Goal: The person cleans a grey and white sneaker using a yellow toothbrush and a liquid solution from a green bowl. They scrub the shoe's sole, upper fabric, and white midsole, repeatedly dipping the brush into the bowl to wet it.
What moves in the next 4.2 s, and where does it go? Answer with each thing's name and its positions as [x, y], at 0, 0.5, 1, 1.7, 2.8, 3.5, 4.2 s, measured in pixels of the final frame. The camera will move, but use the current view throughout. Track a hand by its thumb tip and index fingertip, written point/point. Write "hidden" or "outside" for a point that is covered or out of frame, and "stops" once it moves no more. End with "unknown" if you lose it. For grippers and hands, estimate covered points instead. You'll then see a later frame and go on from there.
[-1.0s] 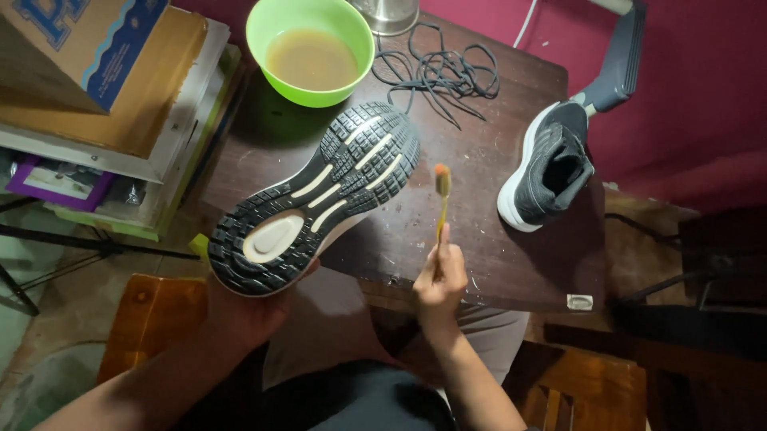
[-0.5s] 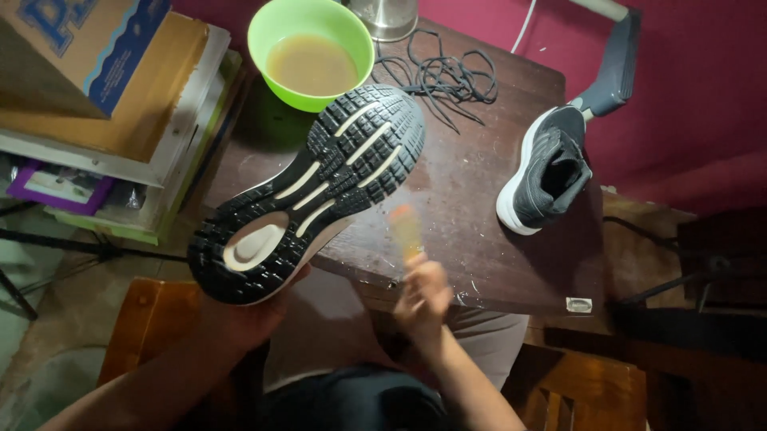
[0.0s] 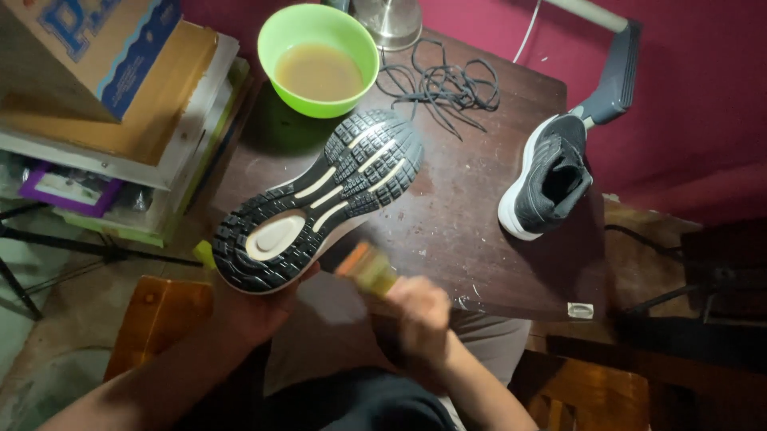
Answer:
grey and white sneaker: [319, 202] [332, 204] [337, 219] [336, 218] [343, 223] [349, 230] [346, 229]
yellow toothbrush: [383, 281] [363, 304] [319, 358] [414, 259] [400, 261] [436, 222] [423, 244]
left hand: [248, 234]/[284, 216] [243, 229]/[276, 216] [301, 286]/[257, 237] [245, 226]/[302, 216] [253, 229]/[303, 227] [261, 232]/[302, 235] [260, 231]/[302, 233]
right hand: [396, 315]/[380, 312] [379, 326]/[371, 315] [375, 354]/[355, 355] [422, 303]/[427, 276] [413, 318]/[411, 290] [463, 259]/[448, 242] [468, 272]/[452, 253]

